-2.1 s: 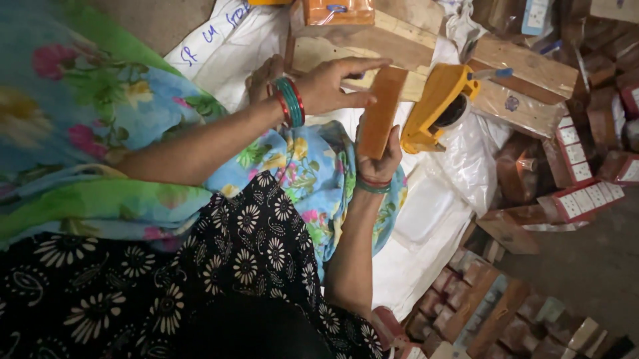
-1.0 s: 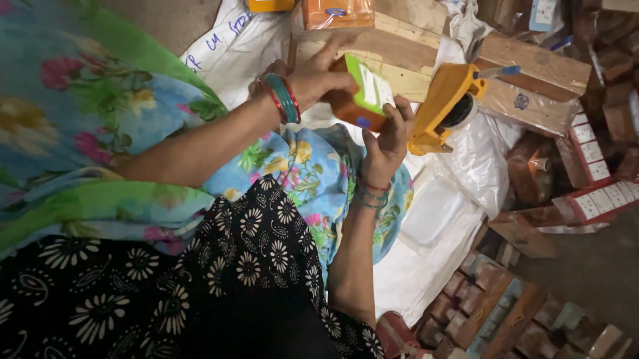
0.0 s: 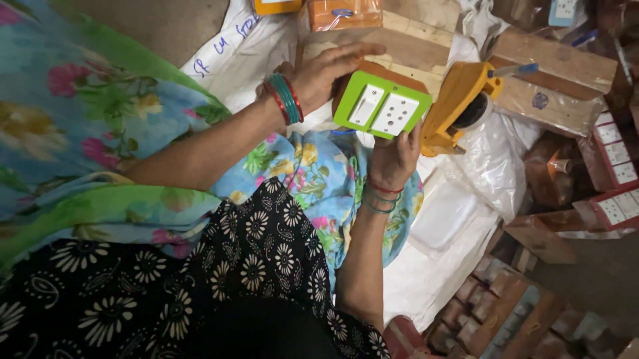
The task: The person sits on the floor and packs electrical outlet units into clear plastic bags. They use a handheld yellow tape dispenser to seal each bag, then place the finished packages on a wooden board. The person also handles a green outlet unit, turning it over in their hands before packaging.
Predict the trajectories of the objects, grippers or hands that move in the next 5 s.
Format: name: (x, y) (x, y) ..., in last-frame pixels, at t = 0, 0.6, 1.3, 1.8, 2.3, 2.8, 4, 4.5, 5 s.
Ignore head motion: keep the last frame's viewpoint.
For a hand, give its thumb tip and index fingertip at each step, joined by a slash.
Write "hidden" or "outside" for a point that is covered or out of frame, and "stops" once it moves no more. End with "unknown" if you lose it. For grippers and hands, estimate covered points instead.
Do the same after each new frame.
wooden outlet box with lime green faceplate: (381, 101) (382, 90) (386, 101) (378, 97) (374, 96) (381, 93) (388, 99) (397, 117) (394, 103)
left hand: (362, 59)/(382, 51) (359, 61)/(377, 52) (370, 82)/(382, 67) (360, 72)/(369, 56) (349, 67)/(365, 54) (347, 60)/(364, 43) (359, 97)/(372, 46) (365, 120)/(395, 41) (371, 103)/(392, 51)
right hand: (405, 135)/(414, 105) (418, 128)/(404, 110) (424, 123)/(404, 108) (408, 129)/(414, 100) (396, 130)/(417, 100) (405, 128)/(419, 101) (421, 127)/(420, 106) (434, 137)/(430, 112) (429, 136)/(425, 107)

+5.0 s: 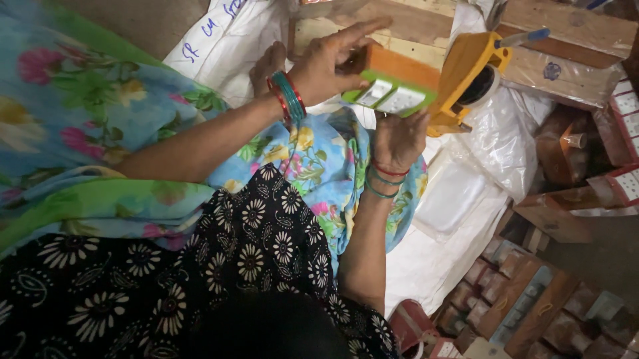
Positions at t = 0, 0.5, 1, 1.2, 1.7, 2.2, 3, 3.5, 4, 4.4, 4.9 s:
wooden outlet box with lime green faceplate: (390, 83) (382, 86) (383, 79) (376, 77) (366, 89) (376, 69) (410, 45) (425, 51) (446, 53) (436, 53) (452, 55)
left hand: (366, 84)/(386, 25) (374, 70)/(386, 45) (356, 63)/(369, 39) (372, 87)/(384, 40) (366, 104)/(387, 62) (357, 49)/(352, 41) (356, 76)/(355, 59) (357, 78)/(358, 66) (357, 80)/(359, 69) (356, 80)/(359, 72) (359, 82)/(362, 74)
right hand: (429, 117)/(425, 87) (416, 100)/(397, 89) (394, 105)/(416, 79) (370, 108)/(408, 74) (361, 113)/(388, 78) (387, 104)/(414, 80) (395, 67)/(450, 43) (408, 67)/(462, 51) (417, 68)/(472, 60) (415, 70)/(469, 60) (423, 73)/(478, 67)

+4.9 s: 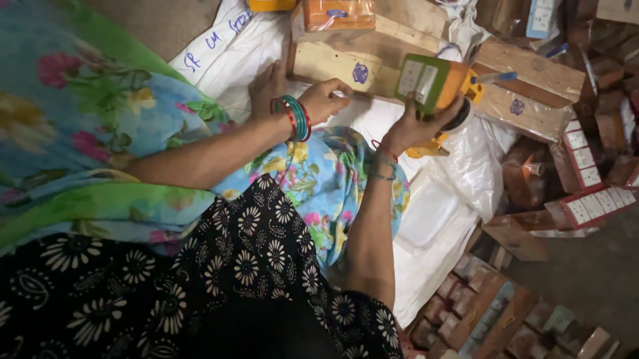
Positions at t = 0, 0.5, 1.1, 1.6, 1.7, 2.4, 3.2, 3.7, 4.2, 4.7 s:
wooden outlet box with lime green faceplate: (431, 85) (399, 95) (370, 105) (379, 103) (380, 103) (371, 93) (365, 93) (370, 103) (371, 101) (367, 107)
left hand: (349, 103)/(351, 95) (358, 108)/(363, 62) (367, 100)/(372, 77) (366, 94)/(381, 84) (364, 92)/(379, 83) (360, 86)/(348, 52) (343, 68)/(350, 62) (358, 82)/(364, 67) (357, 88)/(367, 66) (361, 108)/(370, 65)
right hand: (406, 99)/(453, 96) (406, 113)/(411, 97) (394, 116)/(381, 96) (397, 119)/(391, 99) (397, 119)/(392, 100) (366, 115)/(412, 91) (361, 119)/(404, 90) (392, 114)/(406, 89) (397, 109)/(413, 87) (399, 108)/(384, 90)

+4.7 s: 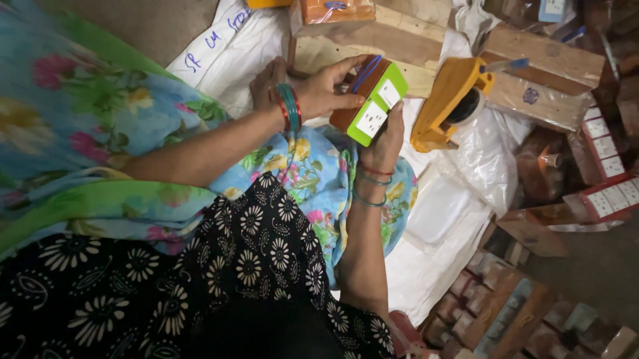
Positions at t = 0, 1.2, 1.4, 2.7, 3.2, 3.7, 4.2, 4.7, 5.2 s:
wooden outlet box with lime green faceplate: (370, 101) (369, 113) (375, 109) (376, 102) (361, 93) (363, 102) (379, 96) (383, 95) (371, 96)
left hand: (364, 102)/(372, 57) (360, 152)/(386, 56) (367, 146)/(385, 50) (373, 114)/(375, 52) (350, 76)/(360, 54) (353, 74)/(364, 52) (366, 79)/(381, 70) (371, 91)/(384, 65) (353, 66)/(351, 72)
right hand: (403, 102)/(388, 83) (372, 123)/(379, 88) (366, 127)/(395, 90) (401, 128)/(399, 88) (377, 123)/(426, 82) (356, 123)/(408, 79) (358, 117)/(426, 77) (368, 115)/(426, 78) (382, 106)/(390, 80)

